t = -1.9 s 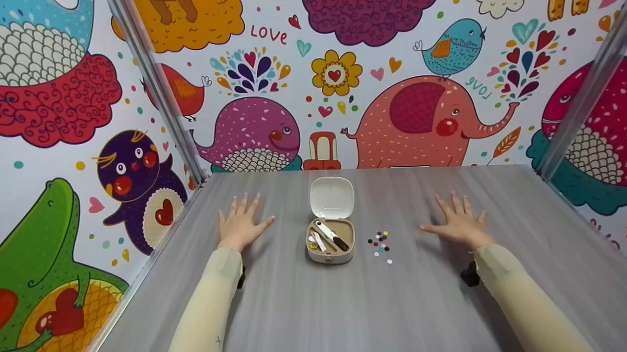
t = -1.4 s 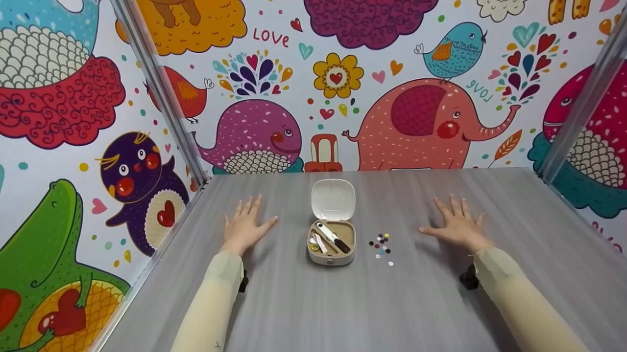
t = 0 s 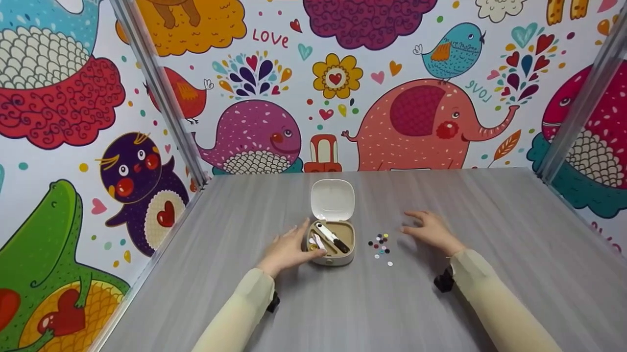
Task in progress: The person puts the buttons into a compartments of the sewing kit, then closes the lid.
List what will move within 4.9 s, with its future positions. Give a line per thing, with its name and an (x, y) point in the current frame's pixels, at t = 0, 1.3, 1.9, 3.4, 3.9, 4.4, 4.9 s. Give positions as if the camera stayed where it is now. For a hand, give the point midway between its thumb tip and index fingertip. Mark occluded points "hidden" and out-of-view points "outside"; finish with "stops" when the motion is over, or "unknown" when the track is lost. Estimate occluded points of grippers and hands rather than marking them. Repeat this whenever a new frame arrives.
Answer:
yellow button: (385, 236) (385, 236) (385, 237) (396, 230) (399, 222) (396, 217) (391, 218)
right hand: (403, 225) (385, 240) (386, 242) (398, 234) (400, 226) (397, 221) (392, 222)

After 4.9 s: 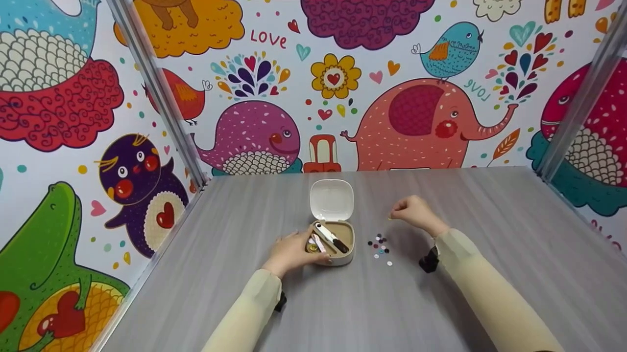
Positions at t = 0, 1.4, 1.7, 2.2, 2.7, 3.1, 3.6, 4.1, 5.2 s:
yellow button: (390, 218) (371, 218) (367, 222) (359, 229) (352, 235) (349, 237) stops
right hand: (391, 222) (371, 222) (368, 226) (359, 233) (352, 238) (348, 242) (349, 244) (369, 240) (388, 267)

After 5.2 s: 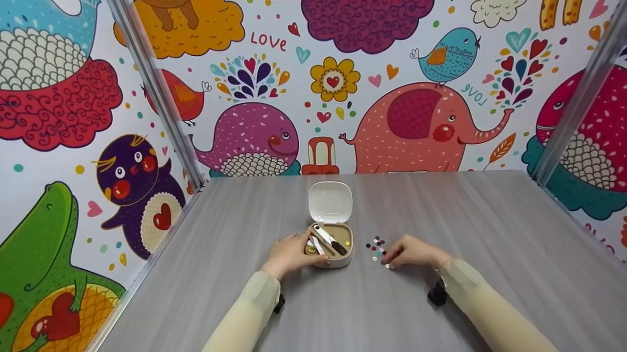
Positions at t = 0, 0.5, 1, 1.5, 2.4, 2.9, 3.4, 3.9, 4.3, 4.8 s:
white button: (387, 266) (387, 266) (388, 264) (389, 254) (387, 240) (379, 239) (370, 238) (364, 237) (360, 235) (354, 236)
right hand: (386, 270) (387, 270) (389, 266) (390, 255) (387, 242) (379, 243) (369, 241) (363, 240) (360, 239) (353, 239)

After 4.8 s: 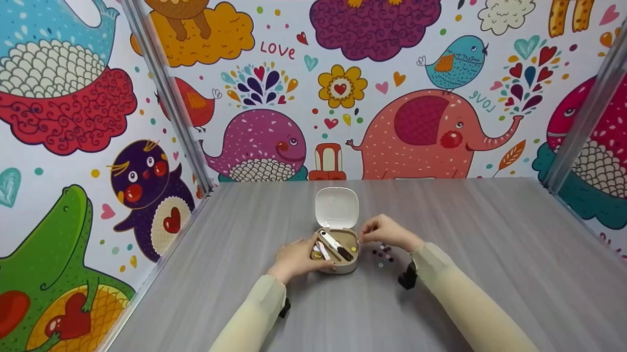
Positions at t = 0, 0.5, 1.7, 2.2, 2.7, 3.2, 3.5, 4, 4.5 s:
white button: (361, 242) (355, 242) (351, 243) stops
right hand: (359, 245) (353, 246) (349, 249) (350, 248) (376, 243) (389, 249) stops

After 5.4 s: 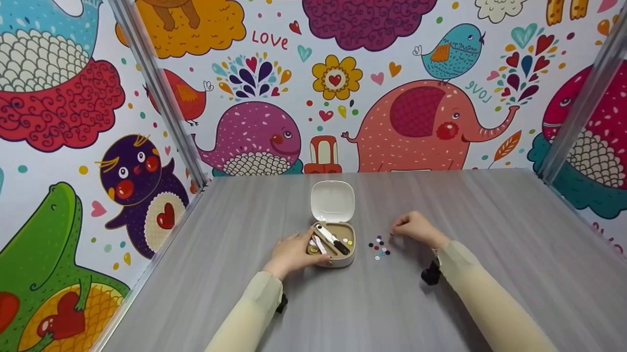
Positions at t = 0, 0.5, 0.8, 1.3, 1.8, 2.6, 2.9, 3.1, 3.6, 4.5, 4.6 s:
dark brown button: (392, 235) (393, 227) (392, 224) (386, 227) (378, 229) (368, 231) (365, 231) (363, 231) (358, 233) (350, 237) (350, 237)
right hand: (392, 237) (394, 229) (393, 227) (387, 229) (379, 231) (368, 234) (365, 235) (363, 234) (358, 236) (350, 240) (350, 241)

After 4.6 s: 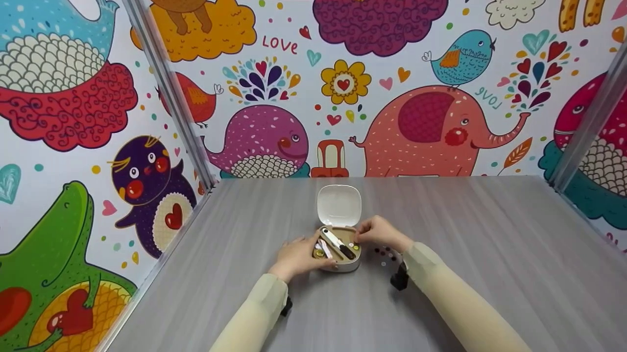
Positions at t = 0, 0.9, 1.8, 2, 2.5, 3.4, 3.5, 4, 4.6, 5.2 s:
black button: (385, 242) (385, 242) (385, 242) (385, 242) (386, 241) (388, 243) (388, 243) (392, 240) (394, 233) (395, 231)
right hand: (355, 245) (356, 244) (386, 240) (387, 242) (385, 246) (387, 248) (388, 248) (396, 245) (399, 238) (401, 235)

